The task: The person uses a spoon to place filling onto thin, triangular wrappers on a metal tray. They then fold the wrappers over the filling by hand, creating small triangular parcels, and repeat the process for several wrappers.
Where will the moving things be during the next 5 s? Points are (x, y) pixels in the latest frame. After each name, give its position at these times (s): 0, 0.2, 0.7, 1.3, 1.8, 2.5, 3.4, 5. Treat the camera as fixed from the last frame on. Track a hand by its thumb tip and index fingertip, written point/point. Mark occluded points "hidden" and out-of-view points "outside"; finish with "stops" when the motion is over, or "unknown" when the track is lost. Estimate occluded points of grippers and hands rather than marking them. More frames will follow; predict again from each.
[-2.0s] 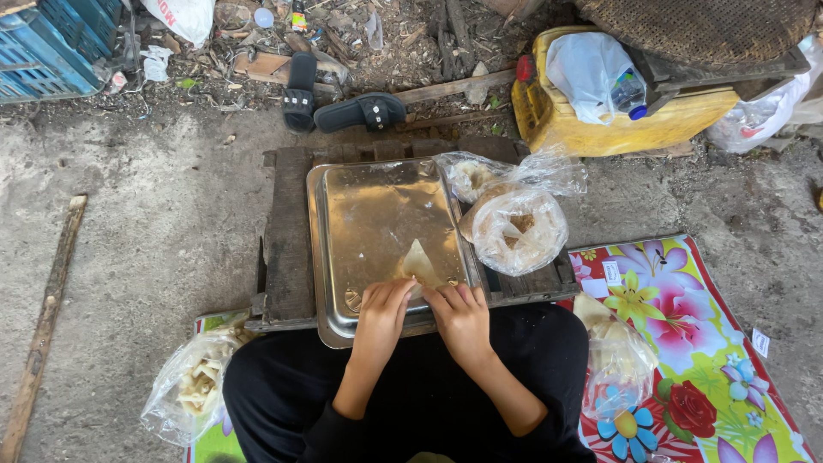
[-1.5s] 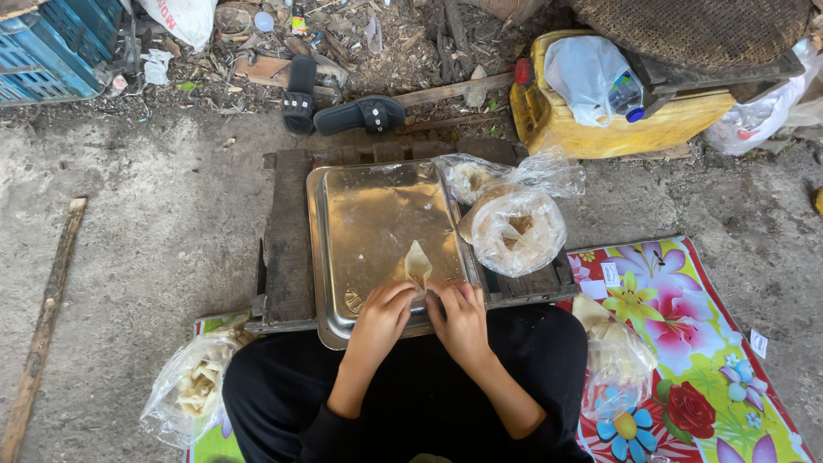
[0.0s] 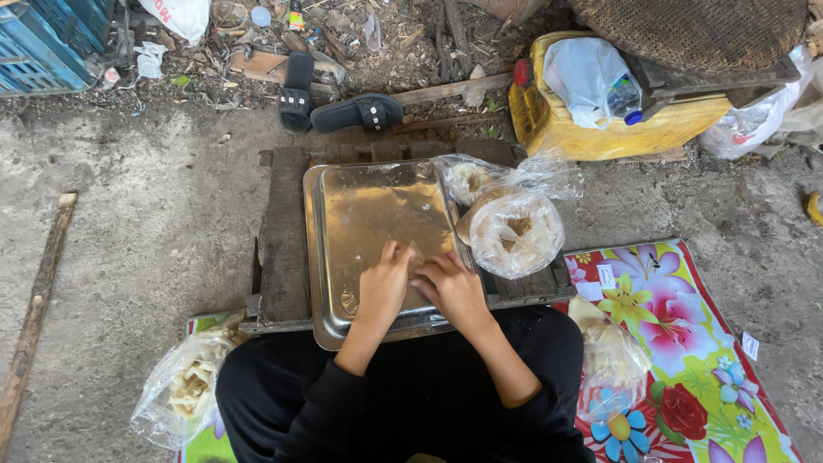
small rolled pastry parcel: (414, 264) (415, 266) (418, 261) (417, 259) (416, 259) (416, 256) (418, 252) (335, 265)
left hand: (407, 263)/(408, 257) (409, 262)/(409, 249) (418, 269)/(414, 268) (413, 272)/(411, 269) (414, 270)/(408, 267) (415, 267)/(411, 263) (412, 262)/(411, 255) (329, 286)/(322, 268)
right hand: (417, 283)/(421, 274) (418, 275)/(421, 268) (423, 283)/(428, 271) (428, 272)/(424, 266) (421, 269)/(421, 263) (422, 268)/(424, 261) (424, 258)/(423, 250) (497, 265)/(495, 249)

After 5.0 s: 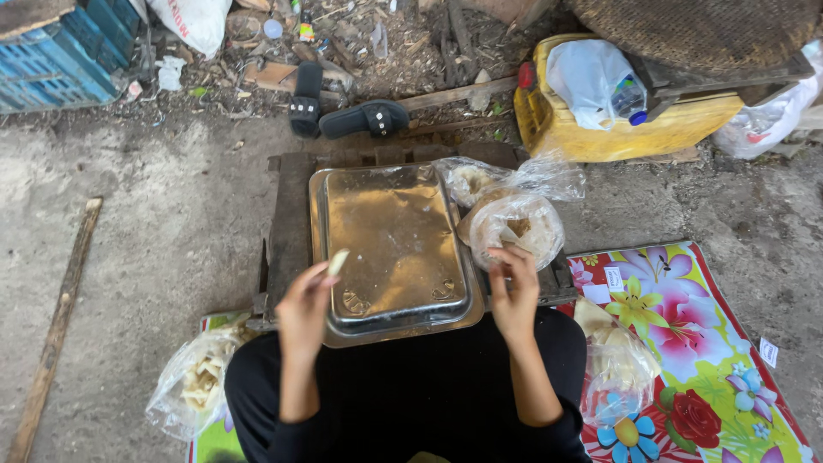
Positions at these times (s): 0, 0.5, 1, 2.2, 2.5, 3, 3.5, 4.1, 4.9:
stack of triangular wrappers: hidden hidden hidden hidden (626, 364) (485, 297) (387, 255) (383, 250) (359, 237)
clear plastic bag of wrappers: (617, 360) (617, 360) (615, 349) (627, 350) (639, 367) (624, 363) stops
right hand: (494, 266)/(491, 250) (620, 307)/(616, 303) (607, 349)/(614, 348) (616, 342)/(634, 336) (659, 360)/(660, 354) (515, 321)/(516, 309) (394, 261)/(404, 245) (389, 225)/(394, 223) (411, 172)/(410, 168)

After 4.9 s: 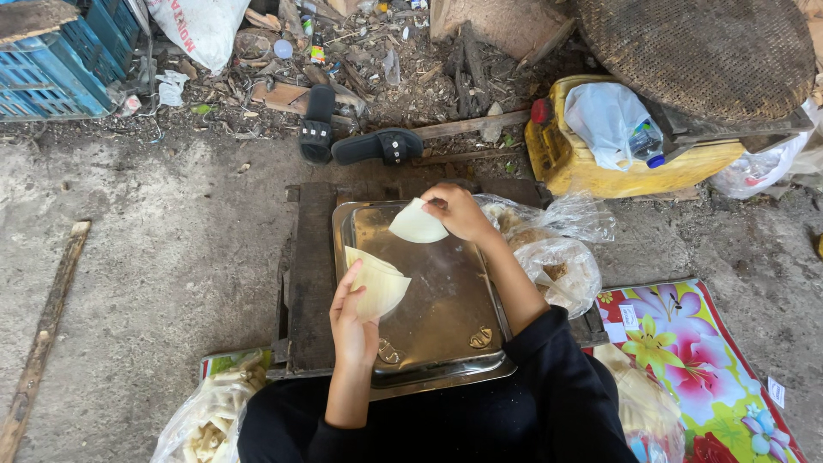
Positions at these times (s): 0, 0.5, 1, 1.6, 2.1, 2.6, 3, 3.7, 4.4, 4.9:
stack of triangular wrappers: (374, 283) (377, 289) (388, 246) hidden hidden (375, 276) (393, 286) (370, 282) (397, 290) (391, 282)
thin triangular wrapper: hidden (424, 266) (449, 252) (442, 233) (425, 242) (417, 245) stops
left hand: (362, 289)/(359, 261) (364, 286)/(367, 271) (392, 249)/(389, 224) (405, 249)/(406, 228) (397, 247)/(397, 232) (374, 253)/(371, 247) (377, 289)/(382, 267) (359, 285)/(356, 264) (374, 290)/(380, 272) (398, 283)/(397, 271)
right hand: (423, 210)/(422, 205) (440, 260)/(438, 260) (453, 229)/(449, 233) (446, 223)/(441, 218) (423, 224)/(423, 217) (417, 252)/(416, 235) (416, 283)/(417, 274) (436, 264)/(445, 259) (419, 295)/(426, 288) (440, 298)/(449, 293)

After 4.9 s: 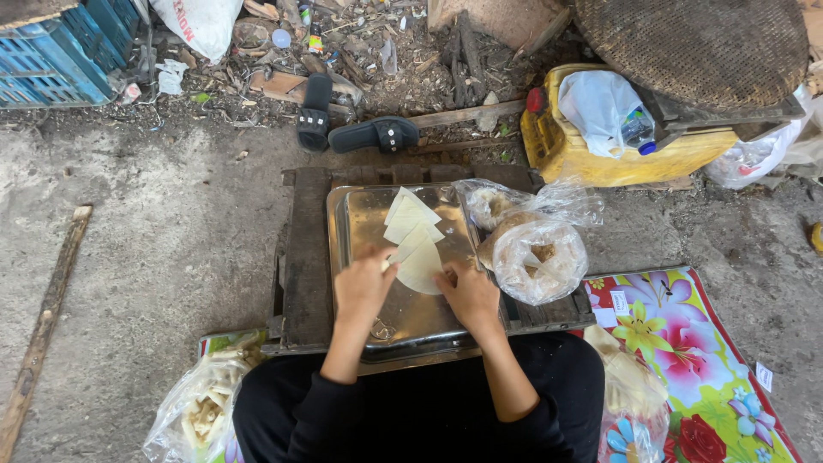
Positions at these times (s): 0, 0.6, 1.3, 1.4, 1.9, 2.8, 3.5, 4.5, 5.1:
stack of triangular wrappers: (387, 262) hidden hidden hidden hidden (402, 298) (398, 297) (364, 338) (385, 344)
left hand: (394, 262)/(393, 252) (405, 269)/(394, 262) (396, 253)/(386, 253) (395, 253)/(388, 253) (402, 274)/(399, 268) (393, 277)/(394, 262) (394, 284)/(392, 268) (364, 285)/(383, 278) (400, 292)/(412, 288)
right hand: (435, 278)/(444, 274) (442, 273)/(448, 268) (443, 258)/(447, 253) (445, 263)/(450, 258) (436, 268)/(439, 261) (414, 300)/(415, 289) (426, 284)/(431, 276) (422, 293)/(426, 282) (429, 303)/(434, 281)

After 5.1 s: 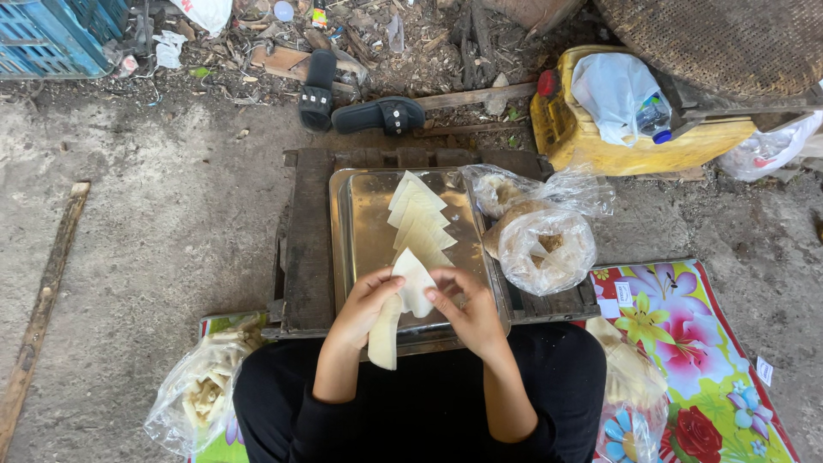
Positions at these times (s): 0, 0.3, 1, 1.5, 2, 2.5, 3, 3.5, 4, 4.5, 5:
stack of triangular wrappers: (385, 332) (388, 331) (392, 322) (390, 316) (387, 310) (409, 301) (414, 297) (418, 295) stops
thin triangular wrapper: (414, 282) (416, 279) (419, 273) (423, 271) (422, 269) (428, 261) stops
left hand: (401, 280)/(413, 276) (408, 278)/(420, 268) (412, 270)/(408, 260) (408, 275)/(400, 257) (393, 262)/(388, 248) (404, 268)/(415, 262) (407, 302)/(397, 299) (404, 302)/(399, 296) (410, 297)/(400, 286) (400, 278)/(395, 274) (406, 283)/(403, 269)
right hand: (430, 292)/(436, 269) (439, 282)/(442, 267) (433, 274)/(440, 262) (435, 276)/(446, 264) (433, 287)/(448, 260) (421, 296)/(424, 287) (425, 293)/(434, 279) (437, 289)/(446, 268) (444, 291)/(450, 280) (435, 311)/(445, 302) (447, 306)/(456, 302)

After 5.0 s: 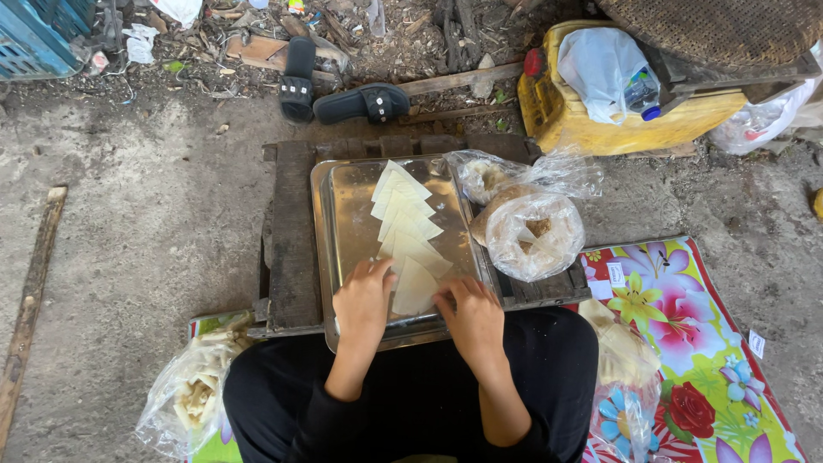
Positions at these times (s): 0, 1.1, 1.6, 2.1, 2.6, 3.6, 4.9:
stack of triangular wrappers: (410, 291) (406, 287) (406, 286) (407, 287) (407, 286) (412, 302) (371, 313)
left hand: (393, 276)/(390, 263) (387, 269)/(384, 263) (388, 271)/(385, 262) (390, 273)/(386, 262) (390, 274)/(387, 270) (403, 294)/(403, 276) (360, 309)/(354, 308)
right hand: (436, 298)/(444, 294) (435, 296)/(438, 293) (438, 280)/(442, 270) (441, 274)/(446, 271) (443, 285)/(451, 269) (424, 299)/(431, 277) (424, 300)/(425, 280)

